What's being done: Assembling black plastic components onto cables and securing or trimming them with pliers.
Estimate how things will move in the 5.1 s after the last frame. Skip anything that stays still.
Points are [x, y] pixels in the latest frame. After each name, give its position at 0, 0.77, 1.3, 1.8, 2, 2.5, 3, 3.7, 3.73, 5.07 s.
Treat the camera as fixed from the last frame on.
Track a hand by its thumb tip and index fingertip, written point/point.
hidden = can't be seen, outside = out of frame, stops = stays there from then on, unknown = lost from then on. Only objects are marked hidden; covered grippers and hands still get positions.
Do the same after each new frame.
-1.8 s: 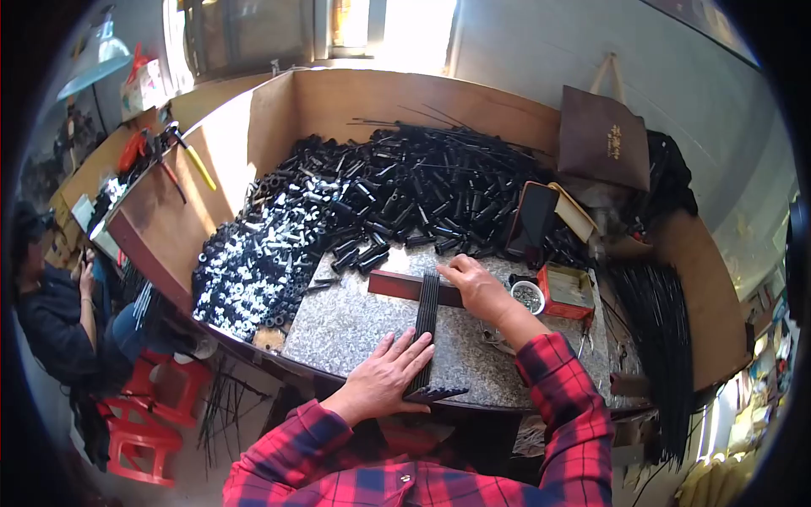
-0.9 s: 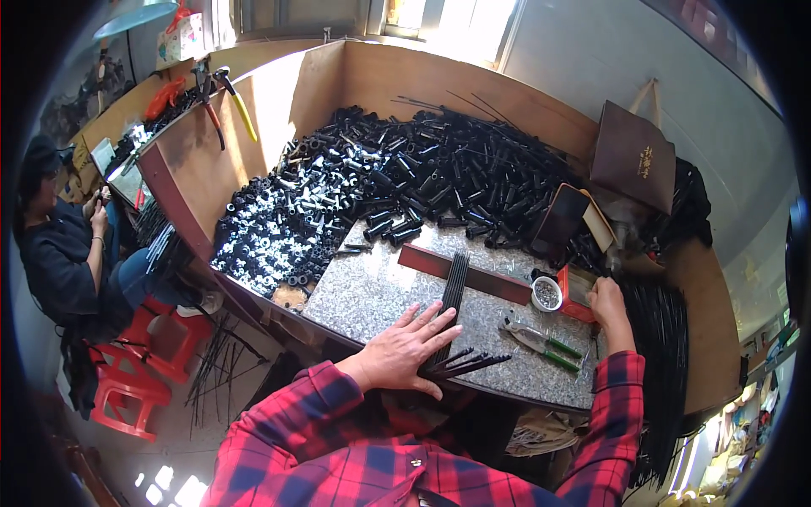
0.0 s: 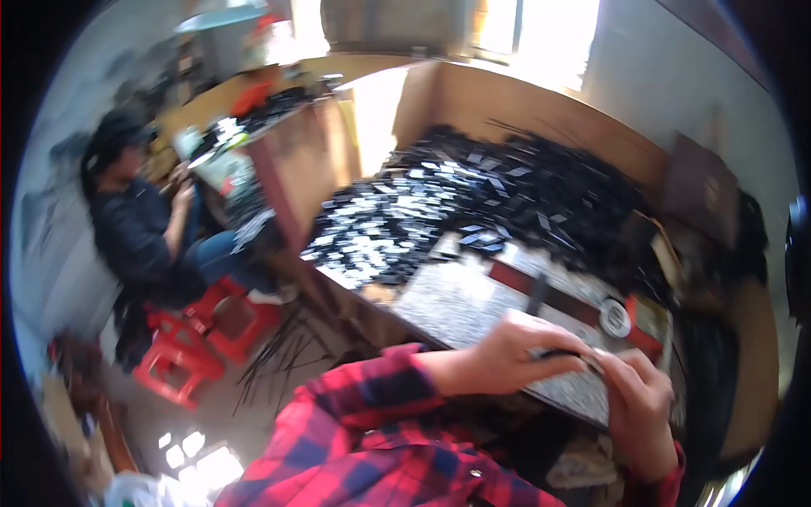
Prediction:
bundle of black umbrella ribs: [539, 342] [540, 336] [543, 342] [555, 345] [531, 341] [544, 344] [543, 350] [550, 356] [551, 361] [615, 341]
left hand: [575, 368]/[584, 351] [579, 365]/[583, 348] [581, 371]/[583, 350] [584, 373]/[587, 355] [559, 369]/[569, 352] [556, 362]/[567, 349] [556, 369]/[568, 353] [553, 407]/[573, 364] [555, 410]/[575, 366] [558, 384]/[572, 345]
right hand: [611, 374]/[600, 352] [616, 364]/[603, 347] [618, 363]/[612, 346] [631, 369]/[629, 351] [613, 373]/[604, 348] [610, 382]/[610, 353] [607, 376]/[605, 358] [574, 383]/[576, 347] [576, 384]/[579, 350] unknown

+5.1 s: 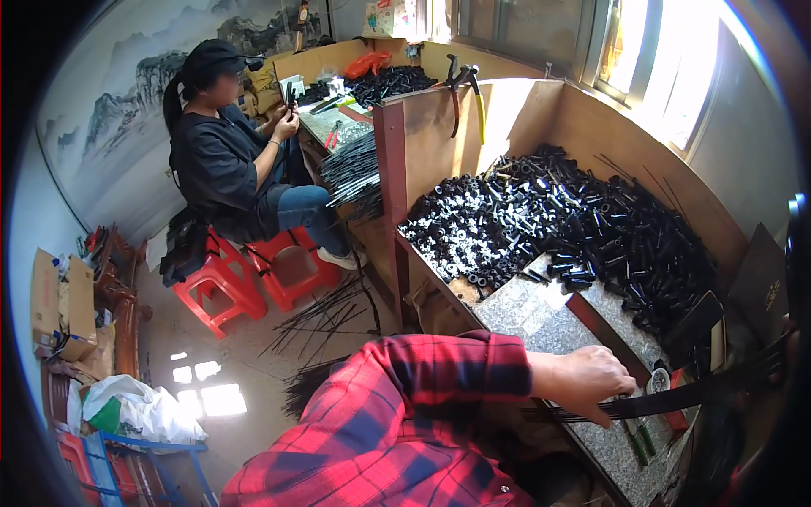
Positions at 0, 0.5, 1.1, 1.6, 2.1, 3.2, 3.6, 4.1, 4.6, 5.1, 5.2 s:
bundle of black umbrella ribs: [659, 402] [582, 383] [546, 363] [658, 394] [574, 425] [573, 413] [573, 409] [548, 420] stops
left hand: [598, 426]/[622, 393] [605, 357]/[593, 357] [542, 340]/[548, 347] [545, 457]/[552, 457] [546, 458]/[556, 452] [626, 418]/[649, 411] [614, 439]/[644, 427] [570, 364]/[575, 333] [574, 368]/[582, 362] [579, 370]/[585, 368] [577, 373]/[581, 370]

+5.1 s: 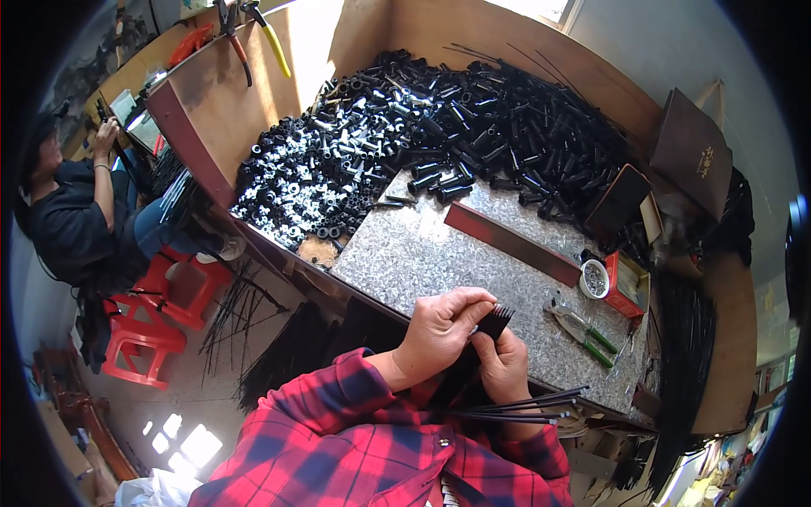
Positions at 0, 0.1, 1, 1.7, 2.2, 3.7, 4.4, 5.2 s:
small black plastic notch cap: hidden hidden hidden hidden [379, 181] [476, 283] [477, 287] [480, 292]
left hand: [485, 305]/[492, 299] [484, 307]/[488, 301] [392, 179]/[376, 175] [370, 181]/[367, 178] [384, 188]/[372, 187] [468, 282]/[482, 261] [470, 284]/[482, 265] [470, 295]/[484, 286]

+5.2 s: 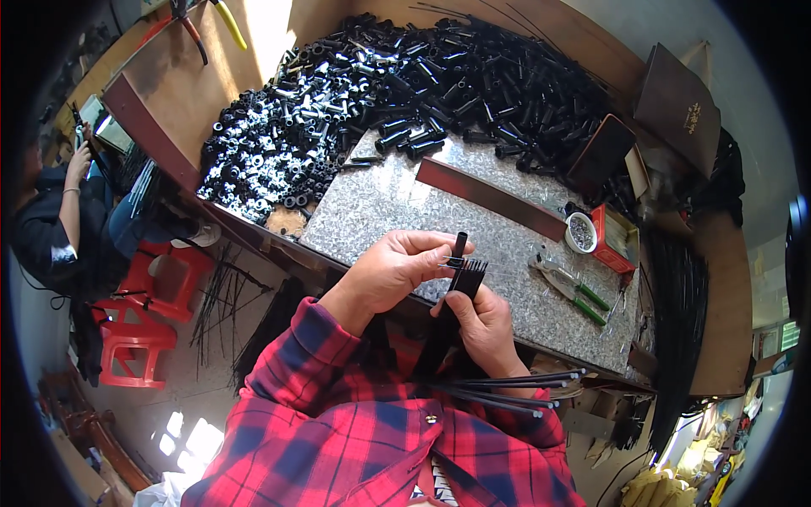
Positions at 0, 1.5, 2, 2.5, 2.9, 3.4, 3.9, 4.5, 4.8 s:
small black plastic notch cap: [459, 250] [455, 256] [447, 253] [449, 258] [443, 256] [441, 258] [456, 258] [458, 249] [461, 249]
thin metal tie wire: [476, 265] [476, 275] [459, 267] [455, 273] [449, 270] [448, 271] [458, 269] [456, 259] [460, 260]
left hand: [448, 253]/[463, 242] [447, 275]/[458, 268] [434, 263]/[459, 266] [433, 266]/[457, 269] [427, 263]/[451, 261] [426, 260]/[455, 258] [436, 264]/[462, 262] [435, 261]/[469, 253] [442, 257]/[475, 258]
right hand: [451, 293]/[444, 298] [442, 301]/[442, 289] [446, 297]/[443, 302] [439, 304]/[434, 302] [437, 303]/[433, 304] [438, 303]/[434, 308] [443, 307]/[440, 301] [491, 172]/[492, 168] [431, 150]/[423, 133]

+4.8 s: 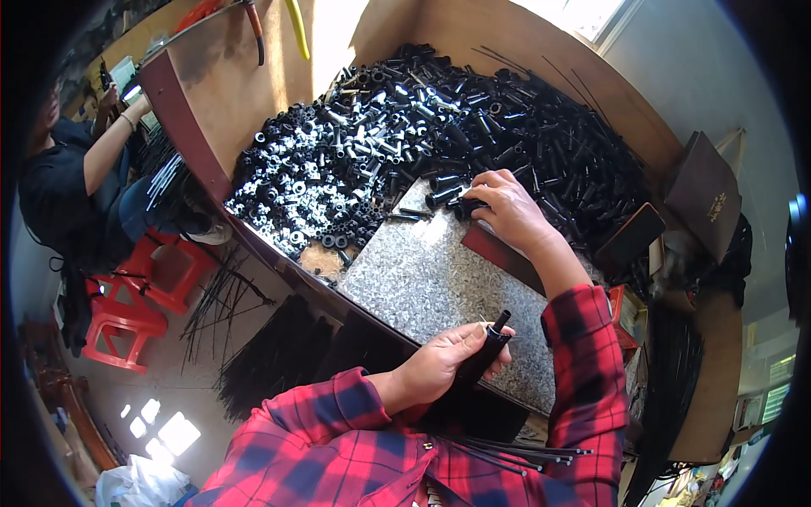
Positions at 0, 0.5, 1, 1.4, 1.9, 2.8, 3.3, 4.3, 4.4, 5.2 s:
bundle of black umbrella ribs: [463, 383] [464, 389] [464, 389] [468, 391] [470, 401] [471, 400] [471, 399] [464, 398] stops
small black plastic notch cap: [499, 323] [503, 328] [503, 328] [506, 330] [510, 337] hidden hidden hidden hidden hidden
black plastic runner tube: hidden hidden [535, 192] [564, 222] [535, 310] [520, 322] [519, 320] [502, 311] [501, 311] [485, 318]
thin metal tie wire: [497, 333] [500, 338] [500, 339] [502, 340] [507, 346] [506, 344] [505, 342] hidden hidden hidden
left hand: [482, 330]/[510, 332] [487, 335]/[514, 335] [485, 336]/[513, 334] [490, 341]/[513, 338] [499, 345]/[520, 342] [499, 343]/[517, 363] [497, 341]/[515, 359] [481, 342]/[505, 348] [479, 341]/[504, 345] [469, 347]/[495, 337]
right hand: [479, 212]/[474, 193] [504, 214]/[505, 193] [525, 208]/[530, 195] [564, 226]/[562, 212] [556, 300]/[548, 273] [521, 323]/[525, 292] [522, 319]/[526, 291] [489, 352]/[506, 320] [486, 352]/[505, 323] [482, 367]/[465, 374]

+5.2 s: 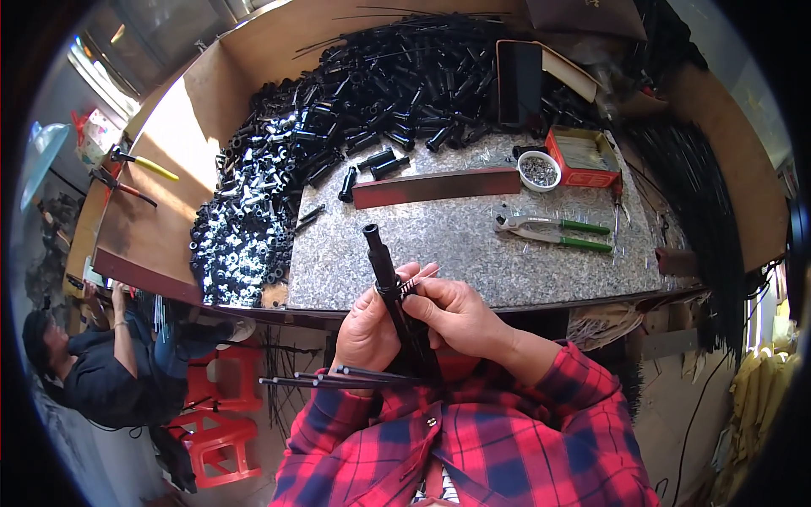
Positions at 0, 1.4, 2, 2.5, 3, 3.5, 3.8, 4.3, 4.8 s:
bundle of black umbrella ribs: [413, 340] [395, 328] [342, 327] [338, 338] [328, 342] [305, 324] [303, 326] [302, 328] [311, 336]
black plastic runner tube: [380, 259] [362, 263] [316, 256] [294, 274] [294, 288] [263, 282] [253, 286] stops
thin metal tie wire: [408, 286] [405, 275] [363, 281] [340, 304] [332, 303] [304, 295] [289, 295] [288, 292] [295, 298]
left hand: [377, 292]/[412, 267] [369, 295]/[403, 256] [337, 297]/[330, 279] [318, 300]/[305, 289] [306, 312]/[313, 283] [320, 293]/[265, 275] [295, 293]/[270, 277] [296, 292]/[271, 278] [301, 297]/[281, 285]
right hand: [405, 302]/[404, 315] [396, 308]/[403, 312] [348, 305]/[363, 303] [338, 316]/[353, 311] [335, 316]/[350, 316] [310, 307]/[330, 303] [309, 308]/[319, 308] [305, 307]/[316, 306] [308, 308]/[323, 306]

